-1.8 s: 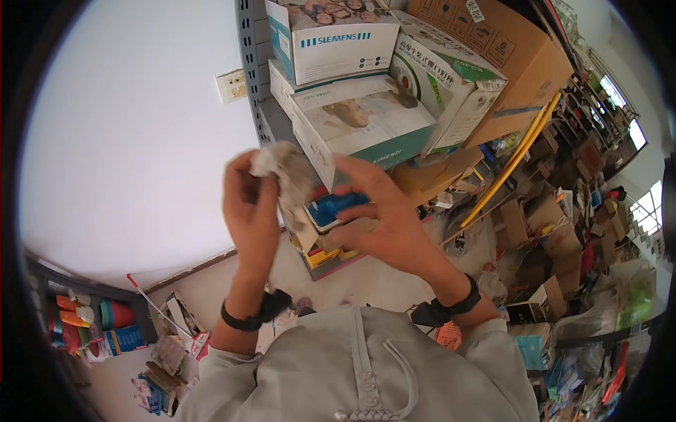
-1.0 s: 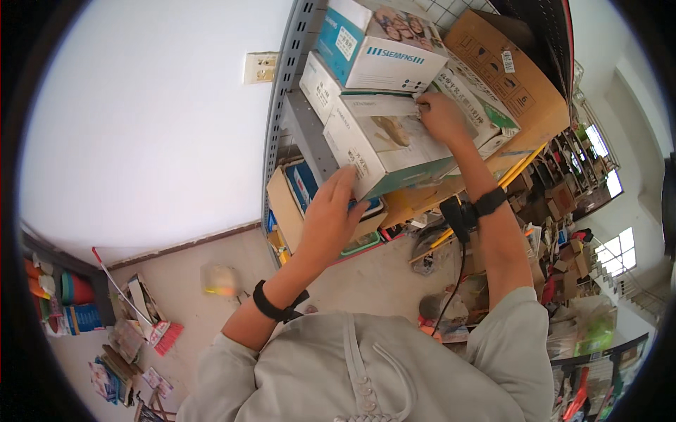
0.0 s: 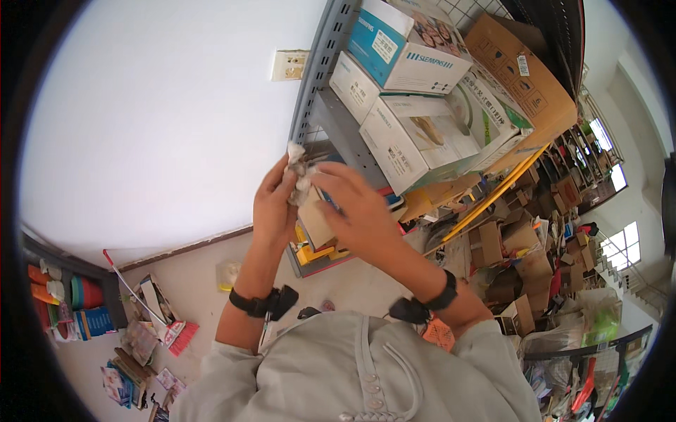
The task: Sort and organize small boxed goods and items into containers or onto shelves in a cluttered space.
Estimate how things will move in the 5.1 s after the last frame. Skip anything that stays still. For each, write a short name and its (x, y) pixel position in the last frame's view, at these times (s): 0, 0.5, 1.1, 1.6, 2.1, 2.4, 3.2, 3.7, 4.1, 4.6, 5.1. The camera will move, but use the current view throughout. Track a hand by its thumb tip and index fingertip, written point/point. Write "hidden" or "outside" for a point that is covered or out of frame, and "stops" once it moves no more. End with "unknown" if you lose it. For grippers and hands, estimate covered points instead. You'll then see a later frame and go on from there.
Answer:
crumpled dirty wipe: (299, 176) (355, 94) (340, 116) (344, 103) (349, 95) (337, 97) (326, 83) (322, 238) (391, 323) (402, 394) outside
left hand: (290, 167)/(295, 153) (352, 97)/(351, 88) (342, 123)/(344, 114) (349, 101)/(342, 88) (355, 115)/(347, 86) (347, 112)/(341, 90) (325, 96)/(328, 88) (317, 230)/(315, 228) (390, 321)/(390, 326) (411, 385)/(397, 395) (384, 406)/(385, 406)
right hand: (328, 200)/(322, 179) (418, 185)/(430, 182) (394, 181)/(410, 180) (387, 195)/(403, 190) (390, 195)/(408, 194) (381, 196)/(401, 195) (394, 208)/(401, 203) (353, 282)/(377, 255) (386, 341)/(397, 328) (385, 393)/(405, 388) outside

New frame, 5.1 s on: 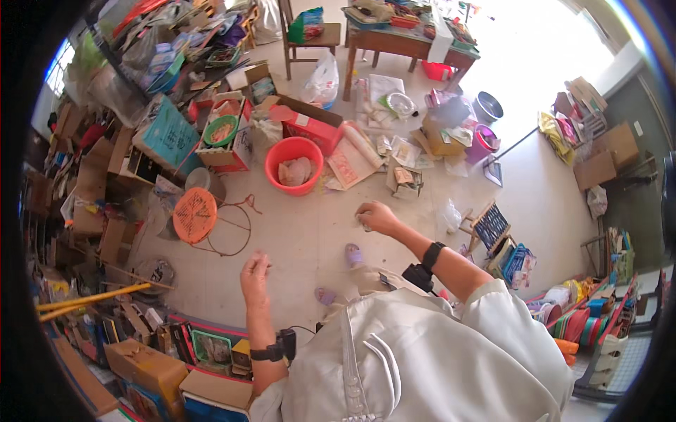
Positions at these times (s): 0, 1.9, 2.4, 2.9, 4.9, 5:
crumpled dirty wipe: (363, 219) hidden (617, 38) hidden (492, 161) (490, 171)

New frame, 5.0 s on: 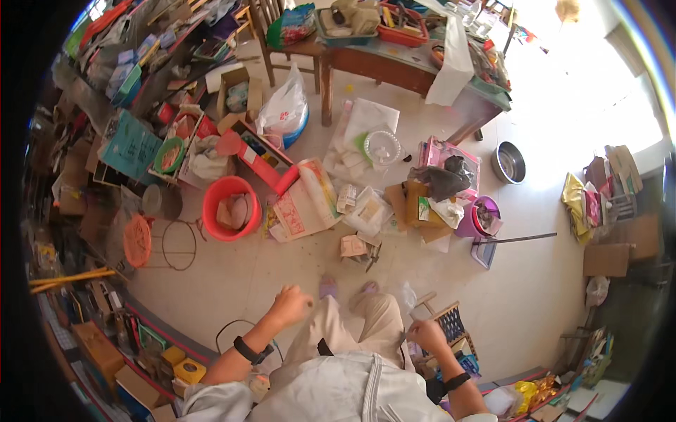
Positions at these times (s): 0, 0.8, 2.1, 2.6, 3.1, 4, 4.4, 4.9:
crumpled dirty wipe: (412, 330) hidden (411, 268) (421, 283) hidden hidden hidden hidden
pink wet wipes pack: (352, 246) (352, 246) (384, 270) (395, 281) (422, 252) (426, 211) stops
left hand: (304, 310)/(309, 304) (421, 378)/(425, 375) (384, 276)/(374, 270) (406, 283)/(390, 278) (422, 271)/(414, 265) (386, 277)/(383, 272) (370, 290)/(357, 286) (362, 299)/(352, 294)
right hand: (407, 336)/(411, 333) (492, 310)/(490, 313) (405, 278)/(404, 261) (414, 282)/(404, 276) (433, 247)/(420, 253) (426, 219)/(434, 205) (406, 242)/(408, 233) (374, 247)/(374, 236)

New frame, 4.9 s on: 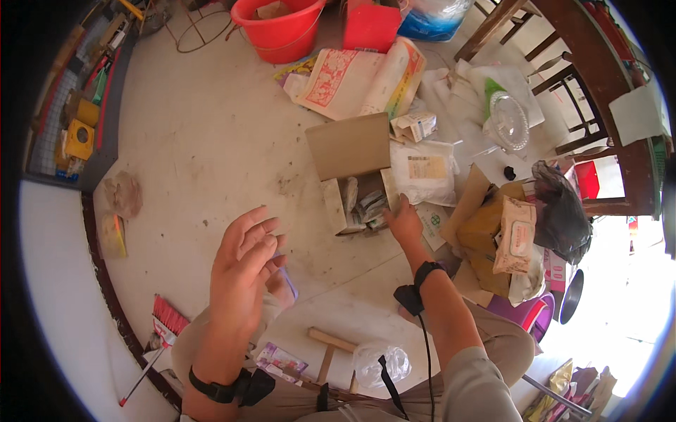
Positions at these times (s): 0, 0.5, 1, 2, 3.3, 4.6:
crumpled dirty wipe: hidden hidden hidden (390, 255) (442, 320) (428, 297)
small open cardboard box: (360, 196) (372, 212) stops
white SIMENZI switch in plastic wrap: (351, 194) (351, 194) (362, 203) (370, 221) (404, 313) (463, 286)
left hand: (265, 240)/(262, 211) (268, 246)/(266, 215) (271, 251)/(272, 226) (288, 250)/(292, 226) (342, 257)/(371, 243) (402, 293)/(394, 223)
right hand: (388, 212)/(402, 200) (405, 227)/(416, 219) (365, 220)/(378, 217) (383, 234)/(381, 226) (461, 286)/(429, 260) (451, 260)/(443, 235)

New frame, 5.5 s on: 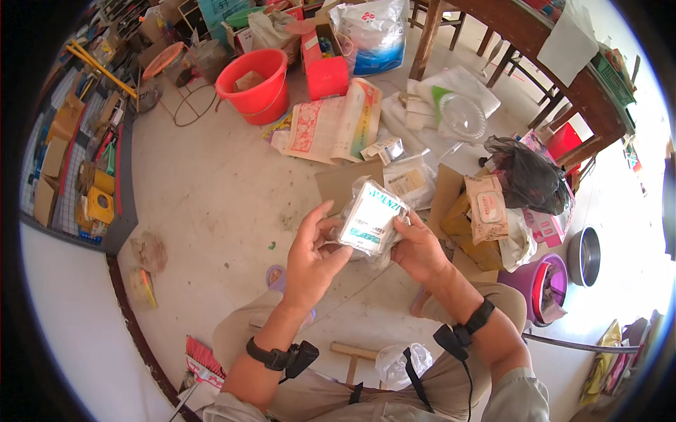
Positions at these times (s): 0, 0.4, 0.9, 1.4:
crumpled dirty wipe: (384, 256) (411, 249) (388, 255) (369, 260)
small open cardboard box: (343, 192) (343, 192) (343, 192) (282, 236)
white SIMENZI switch in plastic wrap: (371, 218) (388, 238) (362, 229) hidden
left hand: (348, 250)/(327, 203) (273, 226)/(267, 203) (232, 242)/(234, 222) (232, 247)/(237, 232)
right hand: (397, 218)/(388, 204) (401, 234)/(403, 230) (366, 222)/(370, 216) (352, 247)/(354, 244)

